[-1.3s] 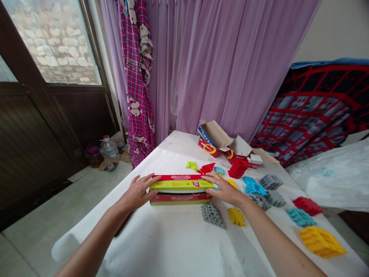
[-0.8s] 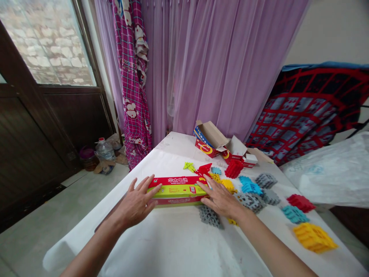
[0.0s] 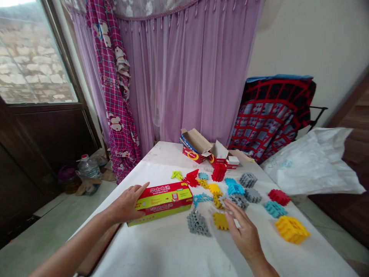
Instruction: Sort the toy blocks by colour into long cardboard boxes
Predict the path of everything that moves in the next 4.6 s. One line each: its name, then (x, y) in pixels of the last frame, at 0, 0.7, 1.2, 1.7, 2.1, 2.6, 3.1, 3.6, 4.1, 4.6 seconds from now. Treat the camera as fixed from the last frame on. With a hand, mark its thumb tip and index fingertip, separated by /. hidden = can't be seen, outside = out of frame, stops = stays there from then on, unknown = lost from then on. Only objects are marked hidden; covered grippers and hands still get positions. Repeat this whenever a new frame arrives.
left hand: (142, 209)/(149, 182) (146, 203)/(149, 180) (142, 205)/(145, 187) (141, 216)/(145, 200) (148, 222)/(146, 204) (147, 217)/(151, 197) (145, 213)/(148, 204) (127, 222)/(128, 210) (129, 200)/(129, 196) (125, 196)/(125, 199)
right hand: (227, 212)/(223, 201) (232, 215)/(225, 207) (191, 189)/(183, 183) unknown

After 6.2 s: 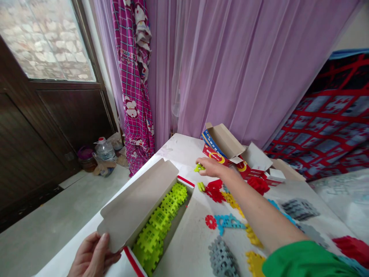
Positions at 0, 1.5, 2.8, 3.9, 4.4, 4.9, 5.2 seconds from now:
long red and lime-green box: (156, 219) (155, 222) (152, 222) (153, 223) (152, 223) (156, 215) (160, 213)
left hand: (110, 233)/(105, 234) (109, 235)/(106, 237) (110, 234)/(110, 232) (109, 235)/(109, 233) (108, 236)/(110, 233) (113, 221)/(114, 217) (116, 220)/(119, 215)
right hand: (200, 174)/(194, 167) (202, 185)/(200, 180) (175, 188)/(169, 186) (177, 193)/(174, 195) (175, 193)/(170, 197) (192, 170)/(186, 166) (187, 161)/(181, 160)

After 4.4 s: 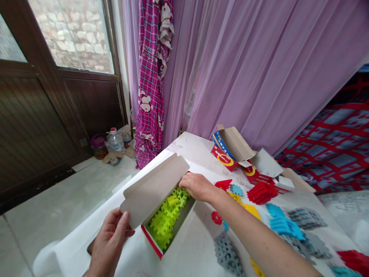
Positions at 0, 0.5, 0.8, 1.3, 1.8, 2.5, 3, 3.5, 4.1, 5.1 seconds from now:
long red and lime-green box: (165, 209) (170, 202) (173, 201) (173, 204) (172, 202) (180, 203) (182, 201) (185, 208) (187, 215) (186, 215)
left hand: (131, 212)/(128, 212) (136, 201)/(133, 199) (138, 200)/(138, 197) (132, 213)/(136, 204) (133, 215)/(133, 200) (144, 202)/(148, 196) (157, 161)/(159, 160) (159, 181)/(161, 179) (140, 207)/(143, 199) (147, 208)/(146, 204)
right hand: (186, 186)/(180, 190) (203, 167)/(196, 163) (198, 158)/(192, 157) (209, 159)/(202, 165) (209, 180)/(205, 180) (218, 205)/(225, 217) (204, 163)/(200, 162) (213, 180)/(210, 180) (223, 205)/(216, 200) (231, 197)/(223, 192)

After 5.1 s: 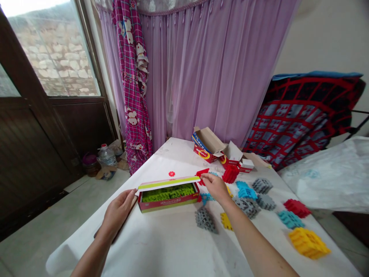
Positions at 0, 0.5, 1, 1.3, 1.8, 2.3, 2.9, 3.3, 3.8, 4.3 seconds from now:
left hand: (138, 190)/(139, 192) (137, 183)/(138, 182) (139, 165)/(141, 173) (139, 167)/(141, 176) (138, 173)/(140, 182) (144, 196)/(142, 191) (141, 202)/(141, 195) (141, 200)/(142, 195) (141, 196)/(141, 191) (141, 191)/(141, 188)
right hand: (202, 178)/(198, 176) (200, 174)/(197, 181) (195, 162)/(194, 168) (195, 163)/(191, 165) (196, 167)/(193, 170) (197, 181)/(195, 181) (197, 187)/(193, 181) (193, 191)/(188, 177) (193, 190)/(189, 174) (192, 188)/(188, 179)

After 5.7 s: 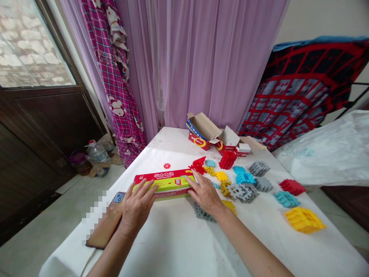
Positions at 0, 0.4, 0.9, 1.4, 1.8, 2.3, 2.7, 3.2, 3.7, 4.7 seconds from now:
long red and lime-green box: (165, 185) (164, 185) (164, 186) (167, 185) (164, 167) (168, 139) (169, 138) (175, 136) (173, 148) (173, 148)
long blue and red open box: (204, 131) (204, 131) (204, 131) (204, 131) (204, 131) (204, 131) (204, 131) (204, 131) (204, 128) (179, 131)
left hand: (152, 195)/(157, 187) (154, 195)/(157, 189) (153, 195)/(155, 186) (150, 195)/(157, 170) (148, 177)/(146, 158) (162, 148)/(154, 144) (163, 145)/(156, 143) (171, 140)/(167, 136) (197, 132)/(197, 127) (184, 140)/(181, 143)
right hand: (191, 189)/(184, 178) (191, 189)/(185, 181) (191, 189)/(185, 180) (206, 188)/(202, 178) (219, 191)/(215, 182) (220, 180)/(217, 170) (221, 181)/(216, 173) (237, 175)/(232, 169) (266, 174)/(260, 168) (263, 173)/(254, 166)

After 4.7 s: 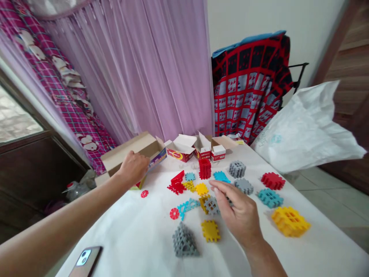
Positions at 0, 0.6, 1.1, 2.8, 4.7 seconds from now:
long blue and red open box: (136, 159) (129, 238) (129, 240) stops
grey square lattice block: (212, 205) (212, 205) (212, 205) (221, 204) (208, 234)
left hand: (147, 166)/(146, 169) (162, 227)/(157, 216) (153, 228)/(150, 229) (114, 205)/(117, 193) (113, 233)/(113, 224)
right hand: (218, 189)/(208, 184) (271, 234)/(256, 217) (253, 240)/(244, 228) (229, 212)/(213, 189) (242, 232)/(233, 226)

